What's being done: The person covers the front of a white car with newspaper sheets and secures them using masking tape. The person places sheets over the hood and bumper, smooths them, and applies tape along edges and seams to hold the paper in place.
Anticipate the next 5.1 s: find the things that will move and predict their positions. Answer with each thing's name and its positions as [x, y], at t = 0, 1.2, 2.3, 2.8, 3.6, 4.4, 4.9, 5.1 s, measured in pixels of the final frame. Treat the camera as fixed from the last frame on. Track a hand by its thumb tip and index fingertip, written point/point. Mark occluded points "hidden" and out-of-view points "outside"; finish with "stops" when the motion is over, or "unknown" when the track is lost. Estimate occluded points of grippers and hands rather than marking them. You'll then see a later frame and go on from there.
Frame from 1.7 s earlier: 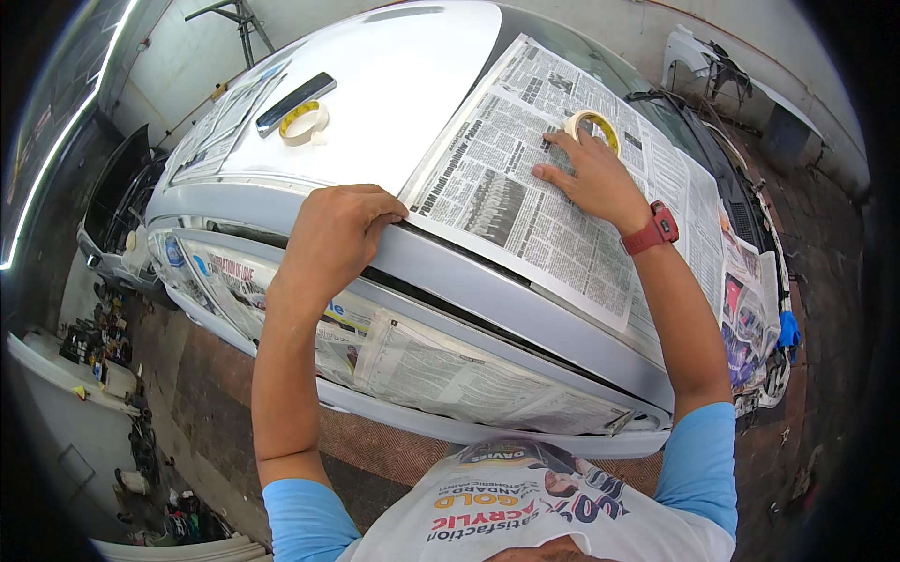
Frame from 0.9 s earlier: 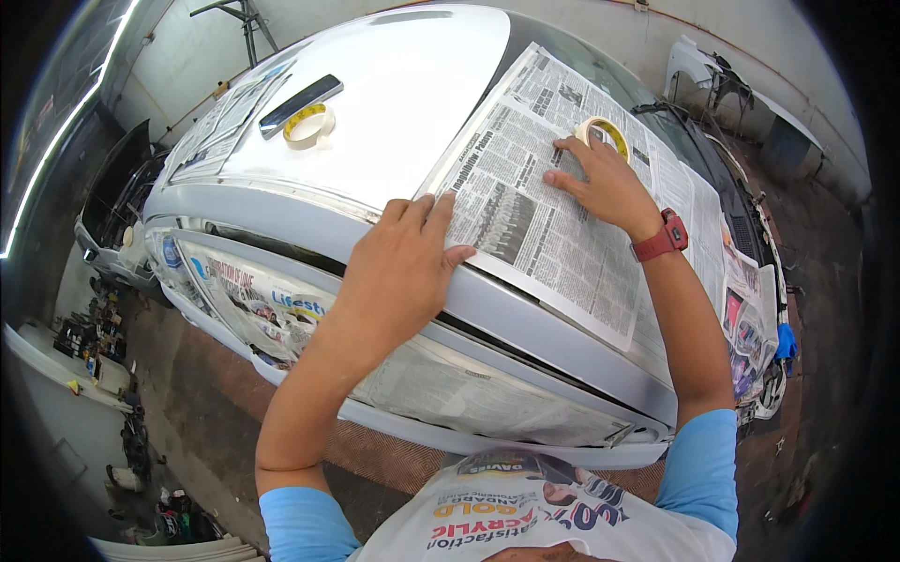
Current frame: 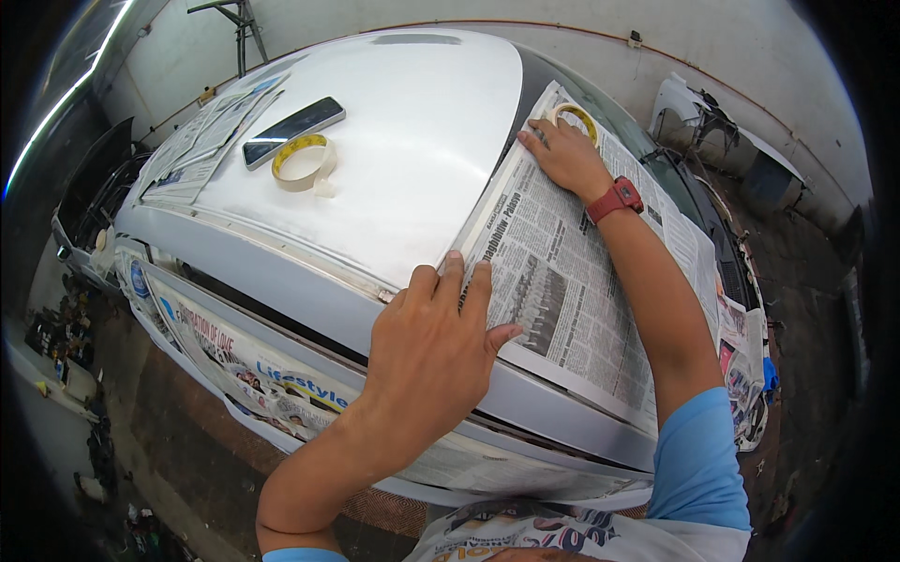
masking tape roll with yellow core: [572, 124] [538, 84] [534, 82] [532, 85] [578, 95] [560, 79] [549, 80] [550, 78]
black-and-white newspaper sheet with group photo: [562, 260] [584, 254] [565, 255] [571, 250] [556, 242] [537, 259] [527, 256] [532, 262]
left hand: [509, 326]/[477, 265] [544, 263]/[518, 204] [476, 340]/[478, 277] [518, 328]/[500, 255] [511, 327]/[499, 262] [557, 184]/[529, 140] [552, 168]/[530, 130] [553, 169]/[530, 131]
right hand: [522, 134]/[533, 125] [532, 114]/[537, 111] [530, 114]/[533, 109] [527, 114]/[530, 107] [541, 96]/[542, 89] [531, 85]/[535, 82] [522, 88]/[527, 84] [529, 84]/[533, 78]

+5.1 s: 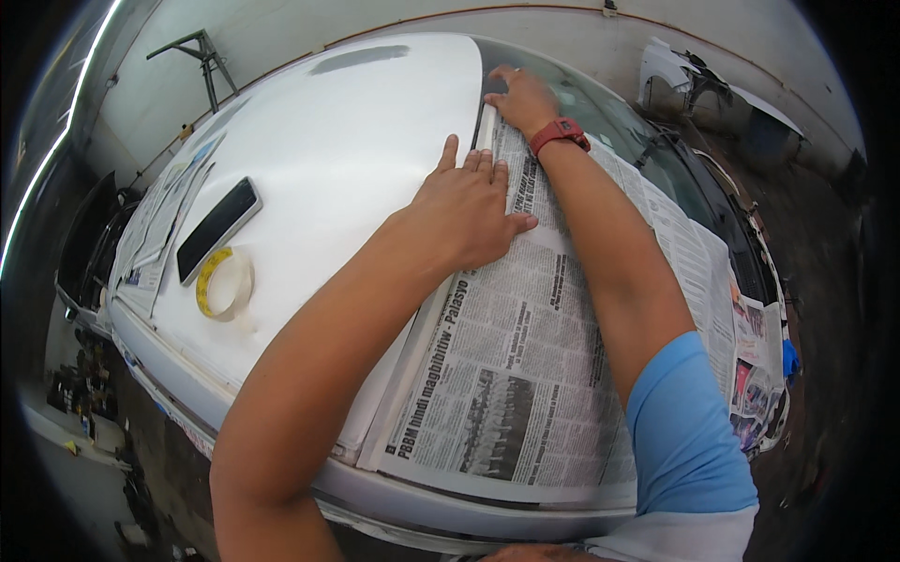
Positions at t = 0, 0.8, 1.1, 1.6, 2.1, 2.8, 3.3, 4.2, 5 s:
masking tape roll with yellow core: [517, 77] [574, 388] [611, 448] [622, 467] [626, 459] [627, 453] [584, 521] [573, 463] [559, 460]
black-and-white newspaper sheet with group photo: [517, 309] [517, 304] [542, 316] [546, 323] [551, 316] [549, 322] [557, 331] stops
left hand: [526, 213]/[495, 161] [366, 417]/[386, 381] [333, 426]/[343, 416] [331, 411]/[336, 411] [322, 410]/[336, 417] [333, 425]/[342, 422] [390, 487]/[376, 446] [367, 427]/[354, 414] [354, 434]/[347, 424]
right hand: [493, 88]/[497, 81] [547, 446]/[512, 424] [566, 505]/[549, 487] [577, 520]/[570, 497] [579, 513]/[577, 488] [580, 504]/[581, 480] [568, 543]/[595, 493] [533, 499]/[504, 479] [524, 508]/[494, 478]

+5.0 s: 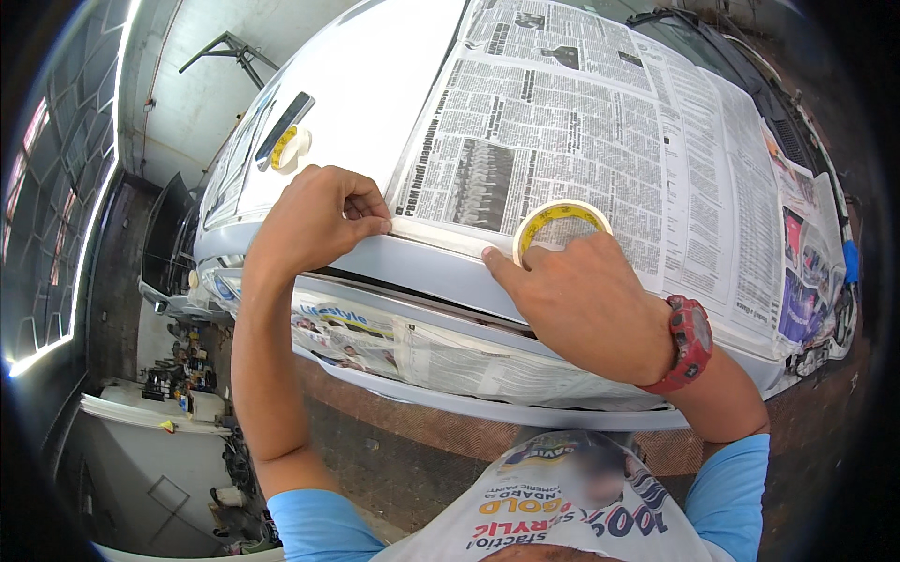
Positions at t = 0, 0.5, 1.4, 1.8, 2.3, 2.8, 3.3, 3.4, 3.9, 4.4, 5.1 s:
masking tape roll with yellow core: [562, 236] [562, 237] [627, 255] [627, 255] [623, 257] [617, 257] [686, 286] [682, 287] [683, 289] [758, 341] [744, 378]
left hand: [381, 226]/[377, 220] [375, 223]/[373, 213] [398, 223]/[401, 223] [410, 227]/[417, 225] [463, 243]/[473, 240] [519, 260]/[528, 256] [522, 257]/[530, 258] [521, 259]/[531, 258] [556, 271]/[569, 271] [559, 272]/[569, 268] [612, 288]/[614, 284]
right hand: [536, 295]/[501, 257] [533, 291]/[523, 266] [607, 302]/[562, 273] [599, 307]/[559, 275] [596, 314]/[562, 278] [588, 310]/[561, 282] [647, 311]/[655, 302] [643, 309]/[652, 303] [640, 308]/[647, 304] [774, 327]/[766, 329] [743, 386]/[744, 378]

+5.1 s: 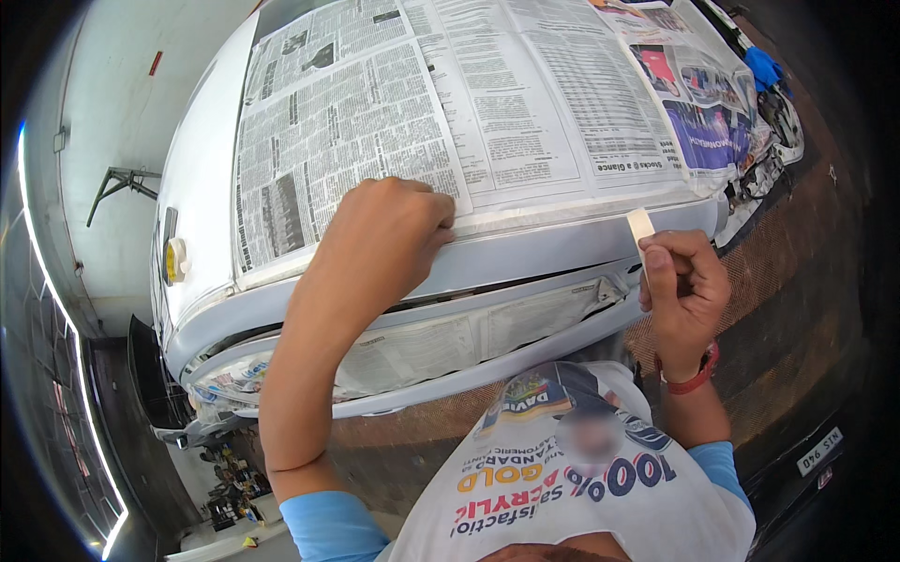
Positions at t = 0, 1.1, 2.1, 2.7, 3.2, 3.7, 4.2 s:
masking tape roll with yellow core: [644, 242] [449, 203] [524, 179] [497, 242] [232, 175] [215, 208] [209, 210]
left hand: [434, 234]/[433, 229] [357, 214]/[359, 229] [487, 248]/[469, 215] [437, 276]/[410, 233] [290, 365]/[273, 353] [314, 417]/[309, 413] [300, 400]/[299, 396]
right hand: [647, 251]/[644, 242] [455, 218]/[425, 179] [495, 218]/[502, 204] [520, 273]/[479, 186] [264, 270]/[246, 271] [258, 276]/[245, 272] [252, 272]/[237, 271]

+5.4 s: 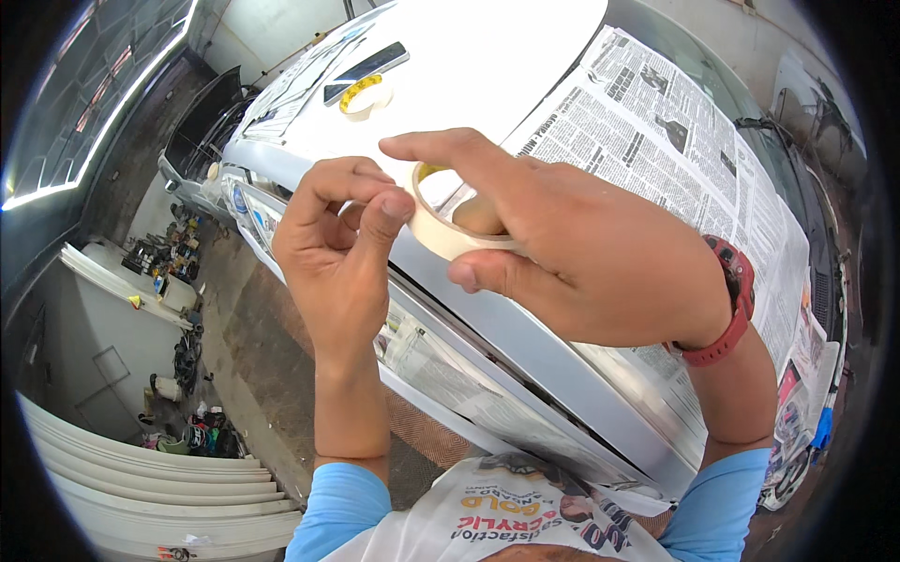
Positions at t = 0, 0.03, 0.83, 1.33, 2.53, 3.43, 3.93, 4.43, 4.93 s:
masking tape roll with yellow core: [464, 211] [460, 212] [518, 129] [498, 134] [490, 136] [476, 163] [469, 169] [543, 182] [727, 368]
left hand: [407, 194]/[385, 181] [403, 189]/[384, 185] [428, 192]/[444, 207] [410, 203]/[420, 196] [418, 195]/[428, 208] [423, 202]/[423, 209] [426, 203]/[415, 206] [428, 209]/[425, 202] [437, 196]/[449, 203]
right hand: [463, 255]/[431, 179] [459, 250]/[426, 172] [472, 226]/[456, 208] [472, 215]/[466, 211] [481, 224]/[463, 216] [474, 221]/[462, 216] [473, 218]/[454, 219] [540, 254]/[522, 242] [685, 415]/[690, 391]

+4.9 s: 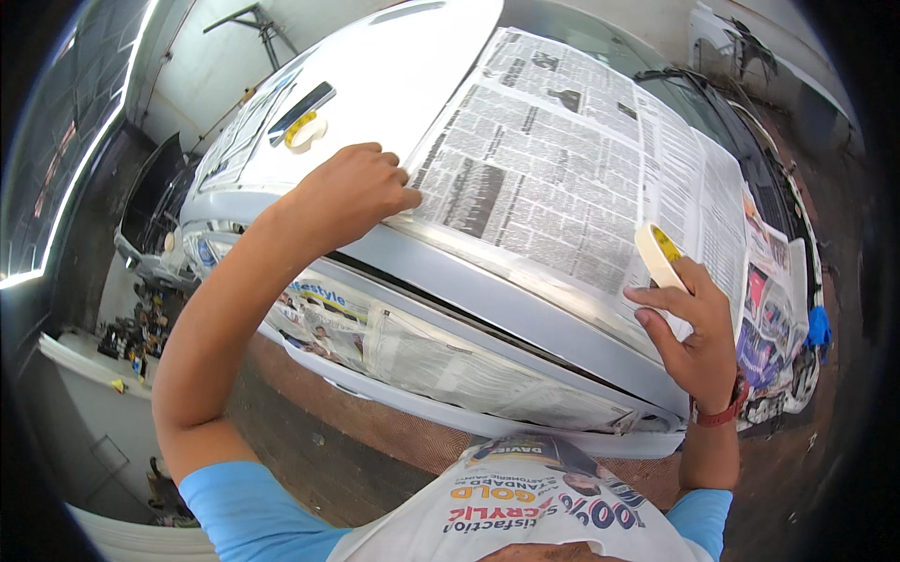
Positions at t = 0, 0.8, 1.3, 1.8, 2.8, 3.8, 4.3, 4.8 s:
masking tape roll with yellow core: [662, 263] [717, 314] [663, 397] [602, 442] [676, 106] [656, 116] [647, 121] hidden
left hand: [374, 202]/[385, 205] [458, 193]/[439, 146] [622, 415]/[626, 368] [562, 421]/[556, 420] [607, 290]/[613, 274] [631, 197]/[627, 165] [634, 174]/[626, 151] [630, 175]/[621, 151]
right hand: [643, 319]/[635, 293] [709, 348]/[708, 311] [624, 432]/[675, 368] [582, 469]/[599, 420] [670, 126]/[670, 118] [616, 135]/[611, 117] [646, 128]/[631, 116] [626, 101]/[622, 98]

